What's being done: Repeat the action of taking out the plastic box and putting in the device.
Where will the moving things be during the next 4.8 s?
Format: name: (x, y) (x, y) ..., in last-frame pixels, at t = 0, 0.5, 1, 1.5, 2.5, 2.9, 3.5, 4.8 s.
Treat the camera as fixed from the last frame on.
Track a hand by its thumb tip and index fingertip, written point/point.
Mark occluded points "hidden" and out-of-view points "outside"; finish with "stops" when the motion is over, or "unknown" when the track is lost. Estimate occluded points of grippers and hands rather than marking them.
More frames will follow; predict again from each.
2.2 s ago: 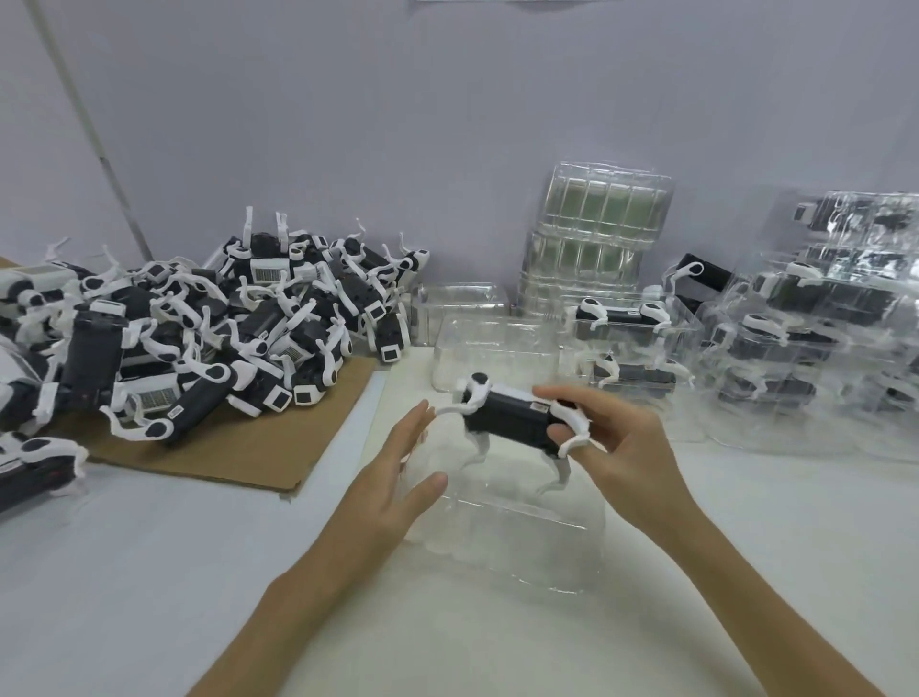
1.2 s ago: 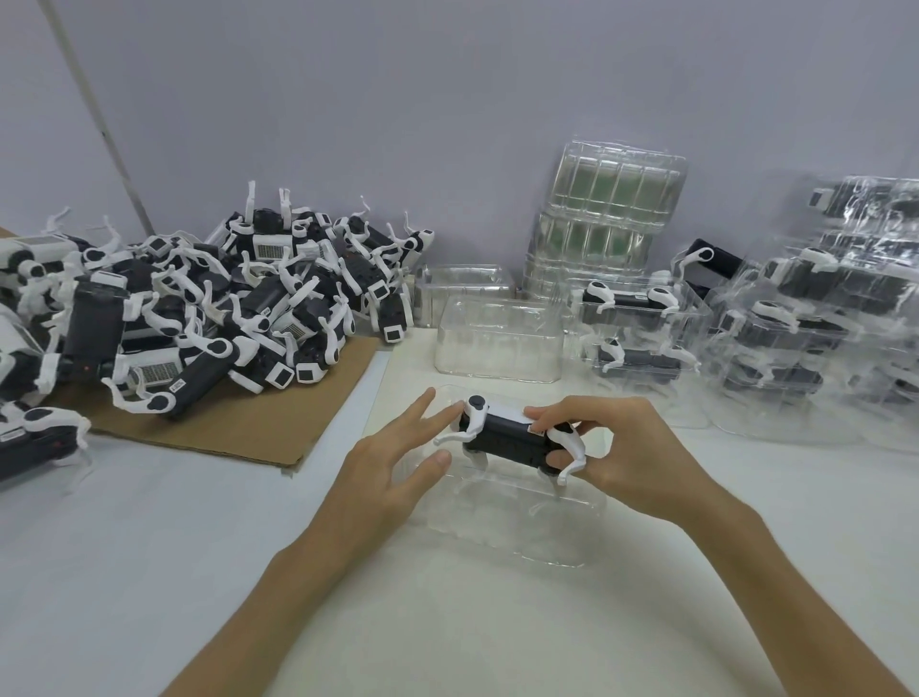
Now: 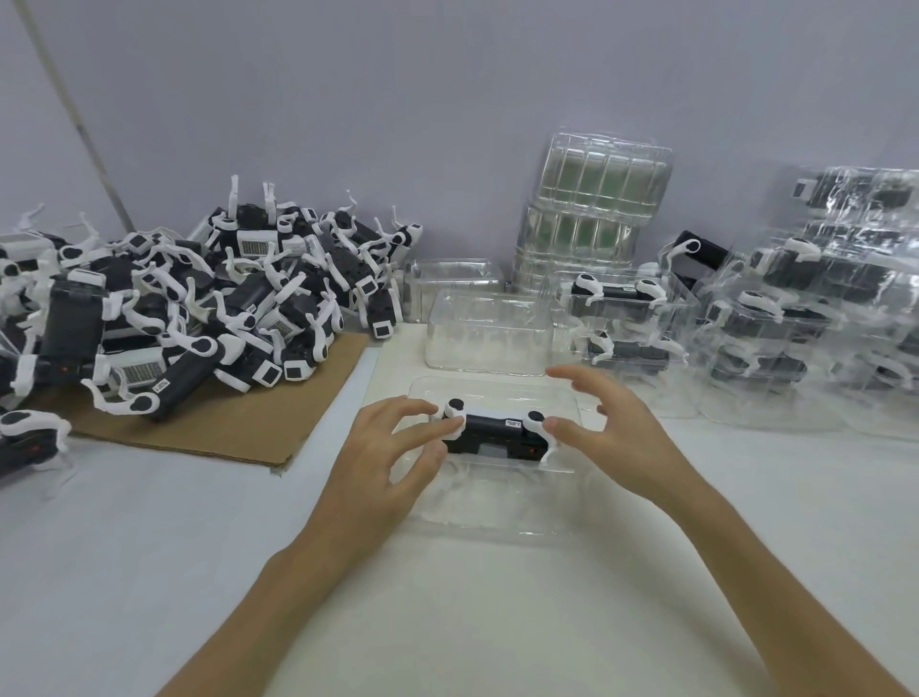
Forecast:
black and white robot dog: (497, 435) (567, 444) (869, 459) outside hidden hidden hidden hidden
clear plastic tray: (497, 463) (556, 476) (853, 491) outside hidden hidden hidden hidden
stack of clear plastic trays: (490, 331) (490, 331) (490, 331) (490, 331) (480, 331) (414, 329) (436, 383) (431, 372)
left hand: (440, 440)/(465, 420) (444, 444)/(464, 398) (446, 454)/(463, 409) (455, 454)/(474, 408) (467, 492)/(483, 447) (445, 450)/(456, 434) (420, 412)/(433, 404) (422, 421)/(429, 427)
right hand: (545, 417)/(541, 371) (564, 476)/(526, 418) (893, 497)/(820, 435) outside (482, 342)/(482, 325) (432, 339)/(435, 316) (462, 397)/(470, 330) (429, 448)/(468, 335)

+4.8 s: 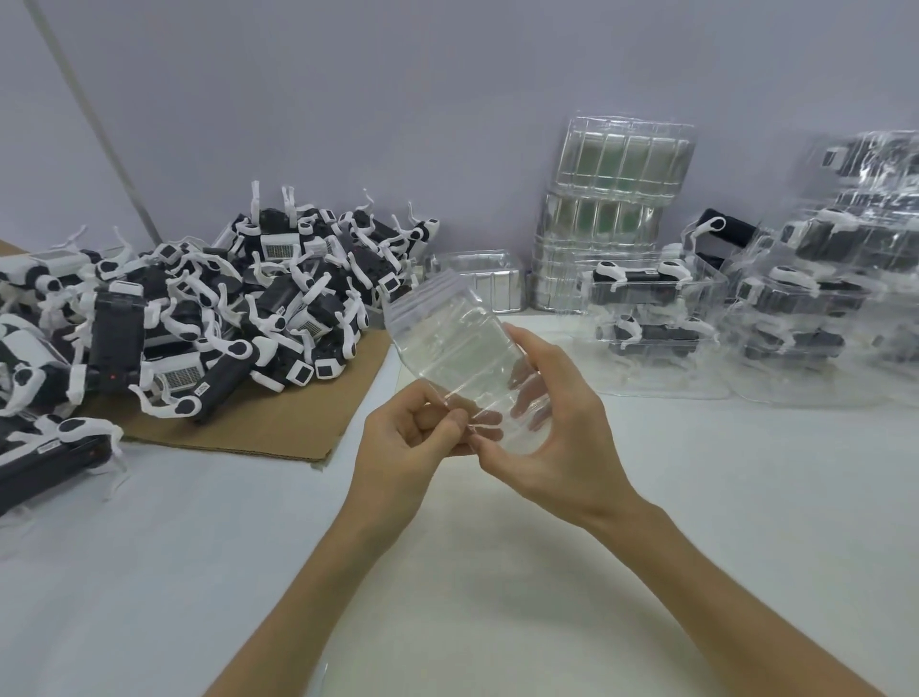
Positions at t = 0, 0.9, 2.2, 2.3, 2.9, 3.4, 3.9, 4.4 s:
clear plastic tray: hidden hidden hidden hidden hidden hidden (645, 268) (613, 220)
stack of clear plastic trays: (467, 362) (471, 365) (456, 376) (453, 375) (452, 385) (457, 385) (385, 362) (484, 336)
left hand: (460, 411)/(469, 416) (469, 414)/(471, 417) (432, 393)/(459, 393) (427, 394)/(454, 393) (444, 396)/(461, 392) (454, 400)/(480, 390) (357, 387)/(370, 368) (473, 356)/(496, 398)
right hand: (469, 436)/(503, 324) (487, 412)/(507, 318) (489, 392)/(496, 379) (488, 391)/(495, 377) (485, 392)/(488, 394) (468, 420)/(492, 397) (628, 298)/(653, 271) (614, 312)/(630, 283)

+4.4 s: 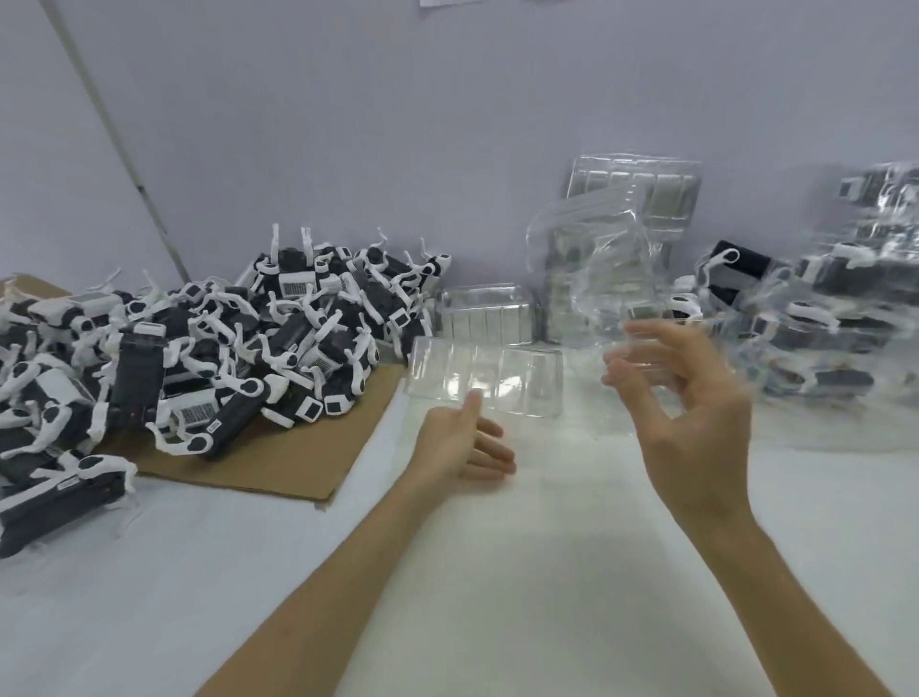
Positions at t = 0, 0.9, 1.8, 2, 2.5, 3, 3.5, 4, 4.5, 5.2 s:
clear plastic tray: (600, 273) (458, 471) (463, 498) (434, 516) (464, 504) (477, 507) (477, 507) (477, 507) (477, 507) (482, 501)
black and white robot dog: (230, 418) (230, 418) (230, 418) (230, 418) (199, 424) (424, 382) (562, 347) (501, 412) (498, 442) (506, 445)
left hand: (477, 395)/(500, 438) (414, 413)/(420, 401) (423, 417)/(425, 401) (389, 407)/(385, 401) (230, 446)/(185, 450) (489, 436)/(466, 392) (430, 424)/(431, 393) (419, 437)/(439, 396) (434, 429)/(456, 417) (464, 455)/(430, 407)
right hand: (612, 358)/(627, 329) (486, 468)/(472, 463) (470, 486)/(479, 460) (468, 510)/(475, 482) (474, 504)/(479, 496) (473, 493)/(489, 371) (607, 383)/(594, 347) (555, 413)/(538, 399) (547, 424)/(532, 438) (553, 418)/(544, 396)

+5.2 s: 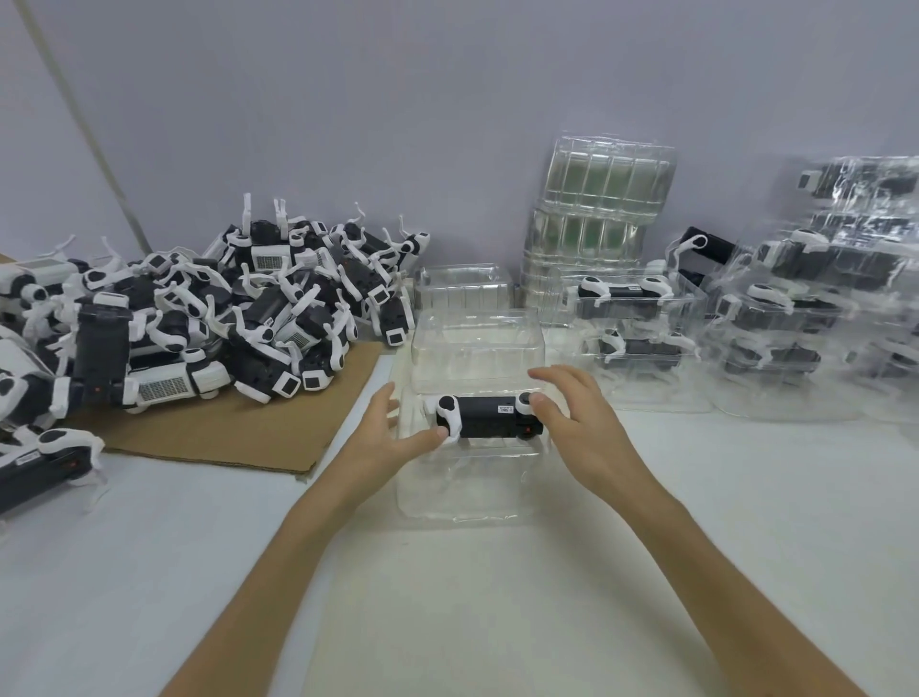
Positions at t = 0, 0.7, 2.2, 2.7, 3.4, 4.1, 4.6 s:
clear plastic tray: (474, 457) (479, 387) (496, 392) (498, 390) (467, 459) (515, 463) (694, 465)
black and white robot dog: (488, 415) (479, 384) (496, 392) (494, 387) (475, 421) (514, 438) (664, 437)
left hand: (448, 425)/(412, 380) (451, 423)/(405, 340) (480, 434)/(416, 343) (475, 424)/(406, 342) (412, 396)/(381, 354) (442, 412)/(445, 389) (448, 437)/(460, 393)
right hand: (533, 389)/(525, 369) (532, 381)/(544, 331) (495, 472)/(467, 419) (486, 457)/(464, 405) (473, 460)/(468, 434) (480, 434)/(477, 431) (556, 443)/(538, 404)

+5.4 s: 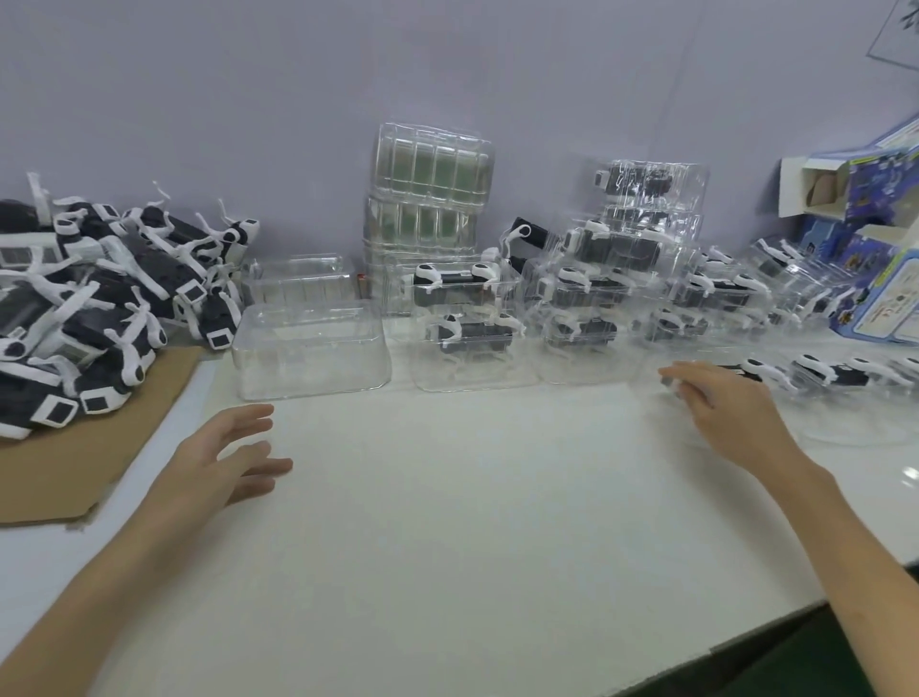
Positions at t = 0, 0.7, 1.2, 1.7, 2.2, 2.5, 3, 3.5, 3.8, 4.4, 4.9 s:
clear plastic tray: (735, 407) (670, 408) (670, 408) hidden hidden hidden hidden hidden hidden hidden hidden
black and white robot dog: (725, 379) (640, 378) stops
stack of clear plastic trays: (312, 349) (312, 349) (260, 352) (259, 369) (257, 371) (261, 371) (258, 364) (248, 360) (252, 360) (246, 354) (120, 350)
left hand: (263, 439)/(274, 407) (262, 445)/(275, 420) (255, 411)/(254, 399) (241, 405)/(276, 389) (240, 404)/(273, 390) (254, 413)/(270, 407) (263, 428)/(299, 399) (281, 433)/(300, 399) (281, 423)/(303, 392) (281, 426)/(299, 395) (132, 395)/(132, 365)
right hand: (687, 389)/(661, 376) (342, 377)/(328, 329) (293, 361)/(302, 348) (309, 378)/(297, 371) (311, 379)/(296, 375) (251, 435)/(284, 361) (251, 452)/(290, 357) (245, 466)/(312, 319) (263, 447)/(317, 317) (283, 438)/(314, 306) (424, 336)/(487, 262)

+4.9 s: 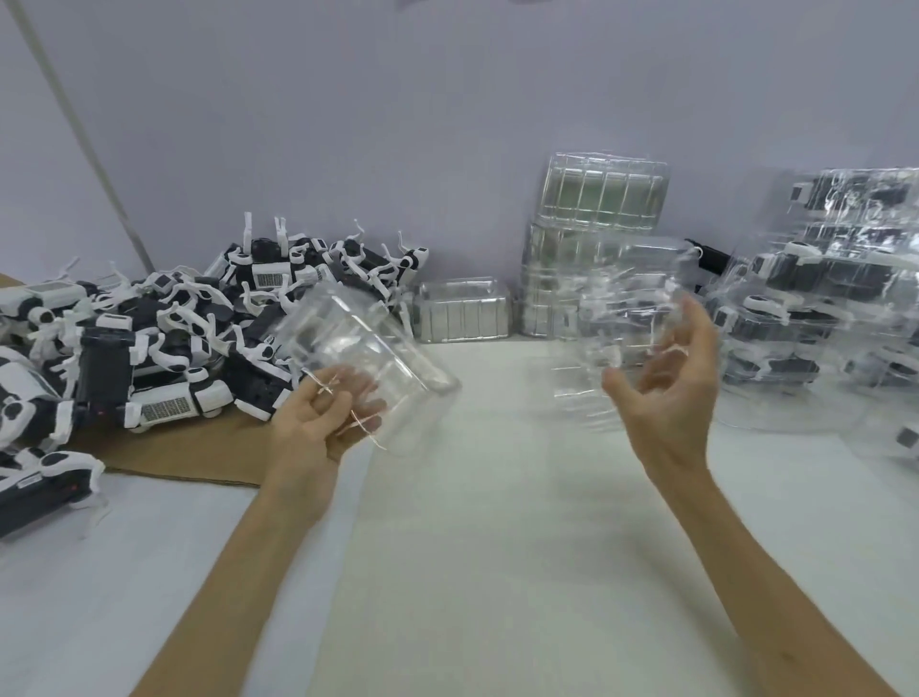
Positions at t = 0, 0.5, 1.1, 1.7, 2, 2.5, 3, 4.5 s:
stack of clear plastic trays: (362, 362) (267, 331) (391, 301) (472, 357) stops
clear plastic tray: (625, 333) (506, 409) (492, 463) stops
black and white robot dog: (306, 340) (306, 340) (306, 340) (306, 340) (306, 340) (299, 343) (344, 333) (532, 347)
left hand: (349, 397)/(354, 373) (291, 379)/(279, 361) (394, 396)/(388, 370) (395, 436)/(410, 403) (403, 436)/(415, 409) (407, 431)/(422, 412) (406, 429)/(423, 415) (428, 437)/(431, 401)
right hand: (602, 365)/(675, 291) (520, 468)/(489, 367) (407, 373)/(411, 324) (504, 365)/(496, 361) (370, 340)/(366, 281) (315, 350)/(290, 302) (376, 333)/(362, 298) (564, 345)/(549, 381)

